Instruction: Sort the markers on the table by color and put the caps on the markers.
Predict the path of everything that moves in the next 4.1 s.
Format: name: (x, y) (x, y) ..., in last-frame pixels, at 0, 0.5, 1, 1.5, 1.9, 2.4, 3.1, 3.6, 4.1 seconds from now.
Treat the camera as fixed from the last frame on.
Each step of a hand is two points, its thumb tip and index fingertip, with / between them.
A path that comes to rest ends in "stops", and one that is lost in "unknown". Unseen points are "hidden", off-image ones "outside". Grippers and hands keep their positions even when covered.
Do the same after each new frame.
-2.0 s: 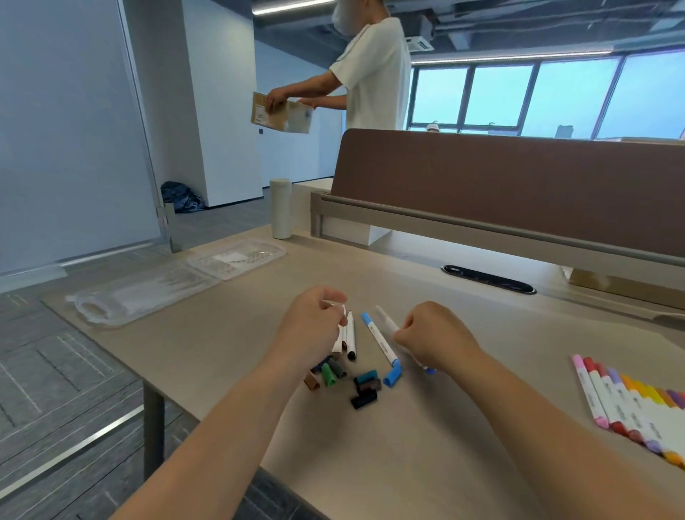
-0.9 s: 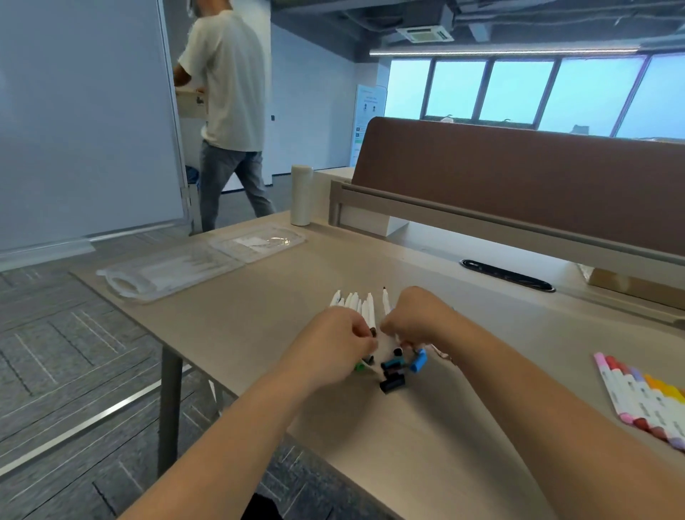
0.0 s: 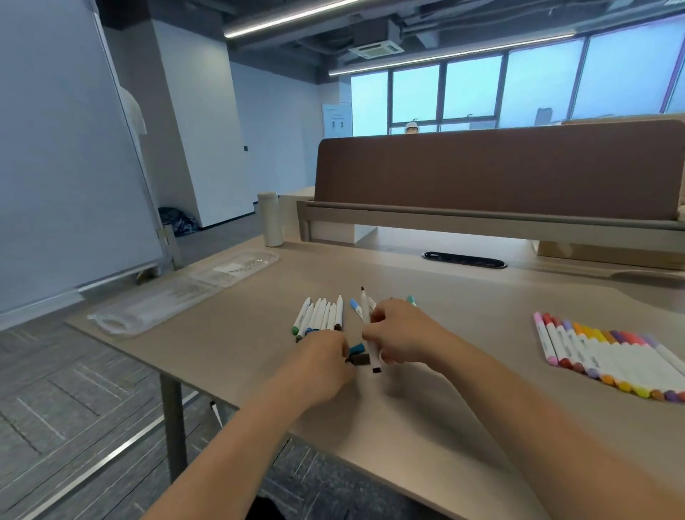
white marker with black end: (370, 330) (352, 356) (354, 359) (378, 318) (368, 312) stops
black marker cap: (335, 332) (325, 312) (333, 326) (359, 294) (362, 302) stops
white marker with dark brown end: (339, 313) (339, 313) (339, 313) (339, 313) (339, 313) (332, 311) (356, 304) (385, 317) (358, 349)
dark brown marker cap: (361, 359) (361, 359) (361, 359) (361, 359) (361, 359) (361, 359) (361, 359) (344, 331) (328, 303)
left hand: (344, 357)/(346, 354) (321, 309)/(323, 302) (328, 318)/(331, 315) (324, 301)/(323, 281) (313, 291)/(324, 288) (304, 296)/(313, 298) (338, 327)/(348, 332) (363, 345)/(361, 350) (321, 298)/(328, 292)
right hand: (369, 333)/(373, 335) (348, 353)/(351, 359) (345, 352)/(350, 364) (372, 317)/(375, 324) (377, 307)/(385, 314) (342, 306)/(342, 307) (356, 310)/(363, 313) (382, 322)/(385, 327) (342, 343)/(353, 354)

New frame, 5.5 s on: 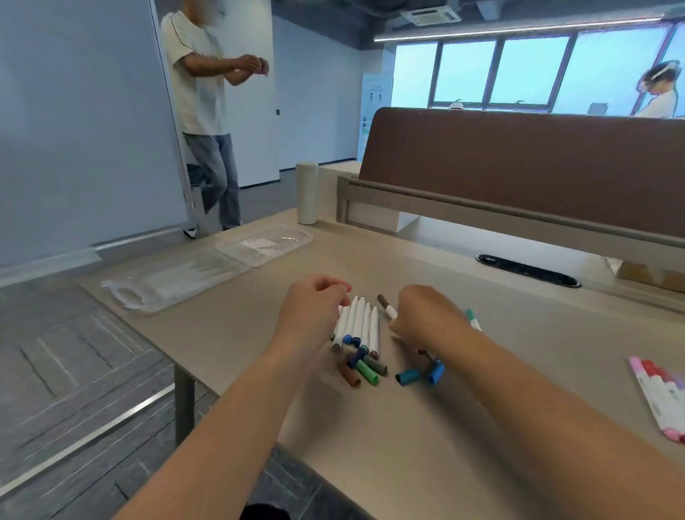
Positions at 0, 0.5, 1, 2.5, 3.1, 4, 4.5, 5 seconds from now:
white marker with dark brown end: (402, 325) hidden hidden (415, 343) stops
dark brown marker cap: (383, 301) hidden hidden (395, 312) stops
white marker with light brown end: (374, 331) (372, 339) (386, 331) (384, 400) (389, 323) (398, 334) (403, 340) (403, 340)
light brown marker cap: (349, 374) (349, 374) (354, 379) (350, 334) (375, 278) hidden hidden (386, 311)
white marker with light teal end: hidden hidden hidden hidden hidden (363, 336) (383, 318) (413, 342)
left hand: (338, 289)/(351, 288) (325, 300)/(341, 306) (363, 367)/(340, 362) (347, 327)/(349, 318) (344, 279)/(346, 270) (321, 302)/(329, 309) (335, 313)/(342, 320) (352, 340)/(367, 344)
right hand: (400, 320)/(405, 323) (376, 338)/(382, 334) (383, 327)/(393, 331) (374, 382)/(372, 389) (379, 312)/(381, 322) (364, 322)/(369, 326) (371, 312)/(386, 324) (413, 343)/(412, 354)

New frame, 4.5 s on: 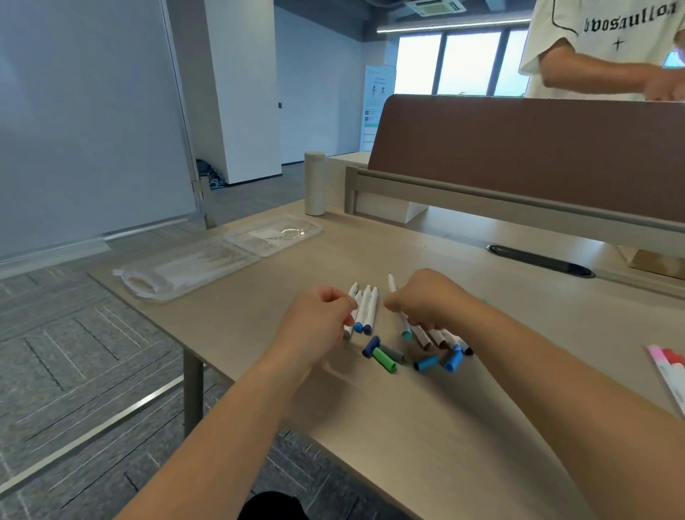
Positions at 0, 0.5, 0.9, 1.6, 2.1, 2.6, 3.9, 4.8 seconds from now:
white marker with light teal end: (399, 307) (432, 330) (422, 328) (403, 314) (425, 303) (463, 304) (428, 324) (418, 358)
green marker cap: (384, 359) (384, 359) (384, 359) (384, 359) (384, 359) hidden (385, 360) (374, 303)
left hand: (351, 300)/(358, 308) (369, 327)/(385, 332) (357, 332)/(369, 334) (327, 313)/(347, 314) (384, 337)/(388, 342) (432, 353)/(420, 342) (384, 354)/(384, 350) (362, 304)/(377, 301)
right hand: (386, 300)/(402, 312) (433, 330)/(431, 341) (416, 324)/(415, 334) (400, 307)/(396, 317) (419, 296)/(417, 305) (465, 304)/(457, 314) (423, 320)/(420, 330) (413, 353)/(408, 359)

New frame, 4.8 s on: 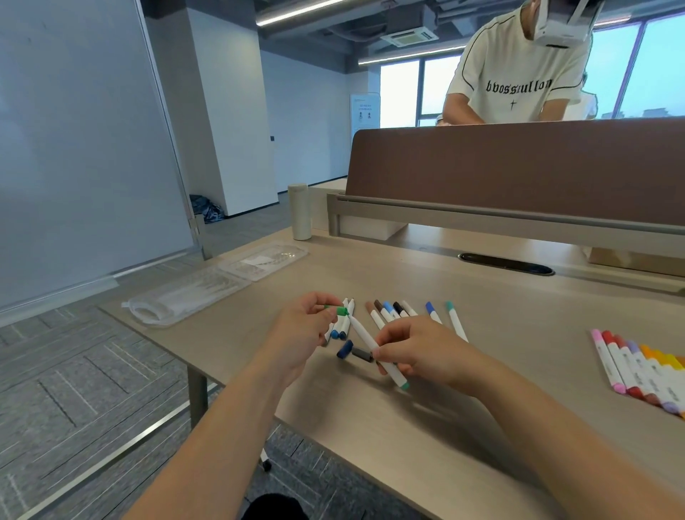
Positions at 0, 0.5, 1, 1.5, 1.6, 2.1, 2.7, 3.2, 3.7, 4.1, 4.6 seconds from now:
white marker with light teal end: (378, 353) (433, 354) (481, 398) (480, 403) stops
green marker cap: (341, 311) (395, 347) (446, 385) (436, 385) stops
white marker with dark teal end: (457, 324) (457, 324) (457, 324) (457, 324) (458, 328) (467, 326) (469, 375) hidden hidden hidden (455, 364)
light teal marker cap: (449, 306) (449, 306) (449, 306) (449, 306) (451, 306) (447, 300) (433, 352) hidden hidden hidden (426, 347)
left hand: (331, 313)/(343, 308) (389, 343)/(388, 343) (439, 375)/(443, 376) (440, 327)/(446, 340) (441, 320)/(444, 334) (428, 322)/(433, 330) (429, 340)/(432, 359) (438, 343)/(443, 354) (424, 341)/(427, 347) (407, 337)/(412, 340) (413, 340)/(418, 347)
right hand: (373, 349)/(370, 355) (430, 348)/(433, 355) (468, 393)/(487, 398) (470, 335)/(486, 342) (467, 329)/(479, 334) (464, 331)/(475, 337) (460, 372)/(451, 376) (447, 352)/(439, 363) (430, 345)/(422, 351) (417, 341)/(426, 355) (424, 359)/(442, 364)

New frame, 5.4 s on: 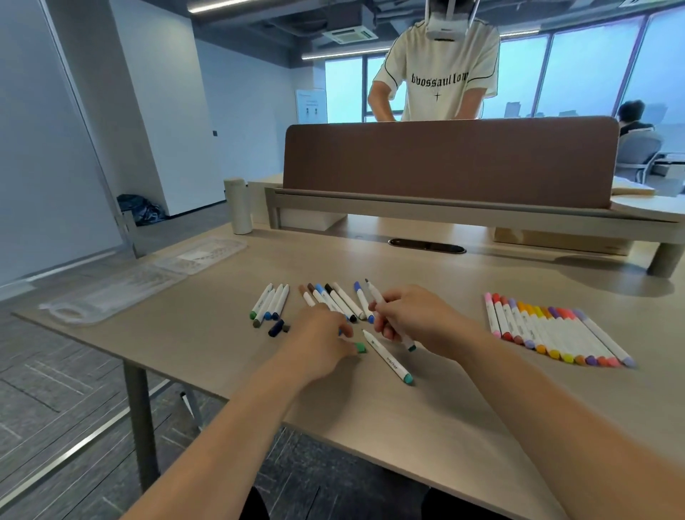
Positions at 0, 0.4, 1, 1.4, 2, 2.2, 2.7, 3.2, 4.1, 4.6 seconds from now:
green marker cap: (360, 347) (343, 304) (340, 303) (351, 312) (348, 316) (345, 314) (333, 310) (317, 329) (309, 345) (309, 345)
white marker with dark teal end: (390, 315) (395, 321) (376, 324) (395, 323) (387, 315) (383, 315) (378, 320) (366, 319) (349, 326) (353, 319)
left hand: (361, 343)/(352, 331) (340, 307)/(339, 307) (336, 302)/(338, 299) (348, 310)/(348, 315) (341, 315)/(344, 315) (339, 313)/(342, 311) (321, 307)/(332, 306) (307, 317)/(314, 319) (297, 303)/(304, 307) (317, 327)/(303, 331)
right hand: (380, 306)/(370, 315) (373, 305)/(366, 319) (359, 314)/(360, 331) (396, 329)/(405, 330) (372, 303)/(373, 312) (370, 301)/(367, 309) (362, 305)/(356, 308) (352, 306)/(347, 309) (328, 312)/(335, 314) (338, 298)/(339, 308)

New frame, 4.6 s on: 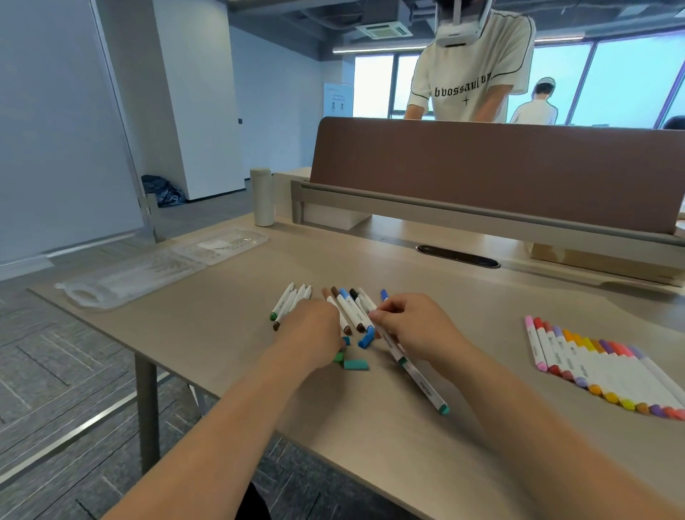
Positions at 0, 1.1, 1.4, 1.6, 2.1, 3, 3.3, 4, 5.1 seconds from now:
white marker with dark teal end: (384, 335) (383, 343) (355, 327) (338, 317) (330, 313) (379, 327) (380, 334) (379, 338) (367, 342)
dark teal marker cap: hidden (342, 347) (334, 343) (334, 343) (334, 343) (336, 303) (336, 300) (330, 302) (325, 302)
left hand: (342, 336)/(326, 339) (337, 329)/(343, 332) (279, 302)/(292, 303) (271, 305)/(281, 307) (303, 331)/(296, 336) (328, 309)/(329, 305) (328, 306)/(330, 301) (321, 305)/(325, 298) (321, 286)/(317, 289)
right hand: (370, 309)/(369, 320) (371, 317)/(367, 327) (344, 306)/(341, 316) (325, 301)/(325, 306) (318, 296)/(316, 304) (365, 309)/(364, 314) (357, 315)/(359, 319) (357, 320)/(358, 324) (350, 323)/(349, 327)

